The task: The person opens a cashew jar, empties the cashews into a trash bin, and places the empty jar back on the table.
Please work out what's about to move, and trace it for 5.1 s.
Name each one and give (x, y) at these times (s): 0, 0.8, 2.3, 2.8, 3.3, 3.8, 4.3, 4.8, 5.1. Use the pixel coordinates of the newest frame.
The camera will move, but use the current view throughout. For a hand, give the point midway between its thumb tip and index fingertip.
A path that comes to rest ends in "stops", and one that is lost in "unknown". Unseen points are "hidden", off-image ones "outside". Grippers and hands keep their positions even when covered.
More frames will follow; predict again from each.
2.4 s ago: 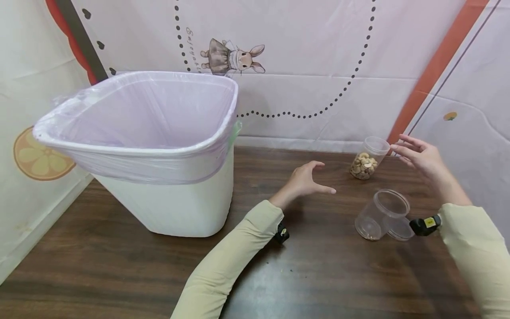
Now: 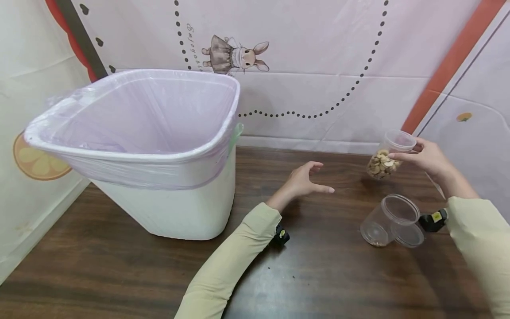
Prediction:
clear plastic jar of cashews: (390, 157) (382, 149) (334, 163) (331, 165) (327, 166) (329, 169) (329, 170) stops
small clear plastic jar lid: (401, 139) (395, 128) (346, 148) (345, 152) (342, 156) (346, 161) stops
right hand: (393, 149) (385, 140) (335, 157) (338, 153) (341, 154) stops

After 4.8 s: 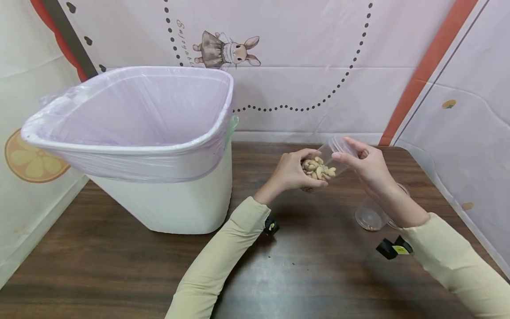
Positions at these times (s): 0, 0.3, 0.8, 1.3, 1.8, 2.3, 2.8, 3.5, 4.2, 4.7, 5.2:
clear plastic jar of cashews: (326, 162) (324, 163) (321, 161) (323, 162) (321, 162) (321, 163) (315, 158) (317, 160) (318, 162) stops
small clear plastic jar lid: (343, 150) (342, 150) (340, 151) (342, 155) (340, 154) (338, 154) (332, 149) (334, 152) (336, 155) stops
left hand: (323, 169) (320, 169) (316, 166) (313, 164) (314, 166) (314, 168) (309, 163) (309, 165) (311, 169) stops
right hand: (336, 144) (337, 144) (338, 146) (338, 149) (337, 149) (334, 149) (331, 144) (330, 148) (332, 152) (334, 148) (330, 153)

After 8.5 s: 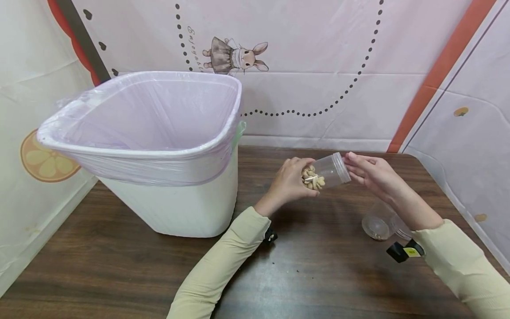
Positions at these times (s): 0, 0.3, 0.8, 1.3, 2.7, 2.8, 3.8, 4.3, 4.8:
small clear plastic jar lid: (342, 167) (342, 168) (342, 168) (342, 168) (343, 169) (343, 169) (368, 162) (387, 157) (405, 155)
right hand: (347, 156) (342, 160) (340, 163) (340, 163) (341, 164) (342, 164) (363, 156) (385, 151) (407, 150)

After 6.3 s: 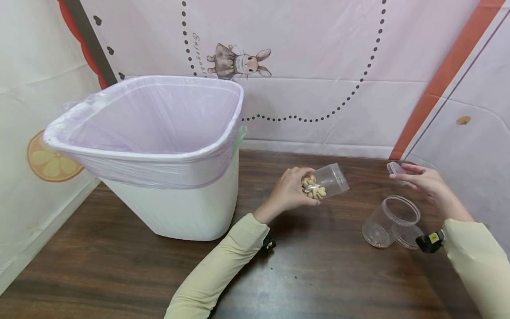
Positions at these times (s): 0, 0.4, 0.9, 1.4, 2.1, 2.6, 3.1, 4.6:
clear plastic jar of cashews: (326, 182) (324, 182) (324, 181) (324, 181) (323, 180) (319, 178) (314, 178) (287, 187)
small clear plastic jar lid: (396, 173) (393, 176) (390, 179) (385, 180) (382, 184) stops
left hand: (314, 188) (313, 188) (313, 188) (313, 187) (313, 186) (309, 184) (307, 184) (285, 195)
right hand: (393, 170) (393, 175) (389, 177) (383, 179) (381, 180) (390, 170) (397, 154) (336, 127)

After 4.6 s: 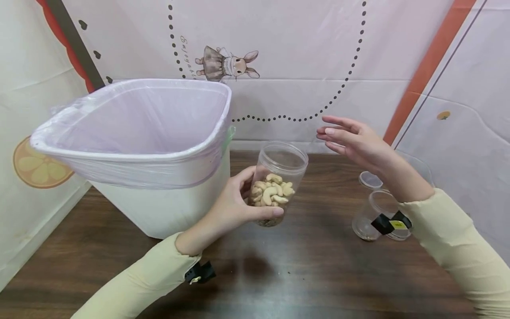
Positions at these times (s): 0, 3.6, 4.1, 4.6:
clear plastic jar of cashews: (276, 183) hidden hidden (56, 82)
right hand: (322, 124) (217, 104) stops

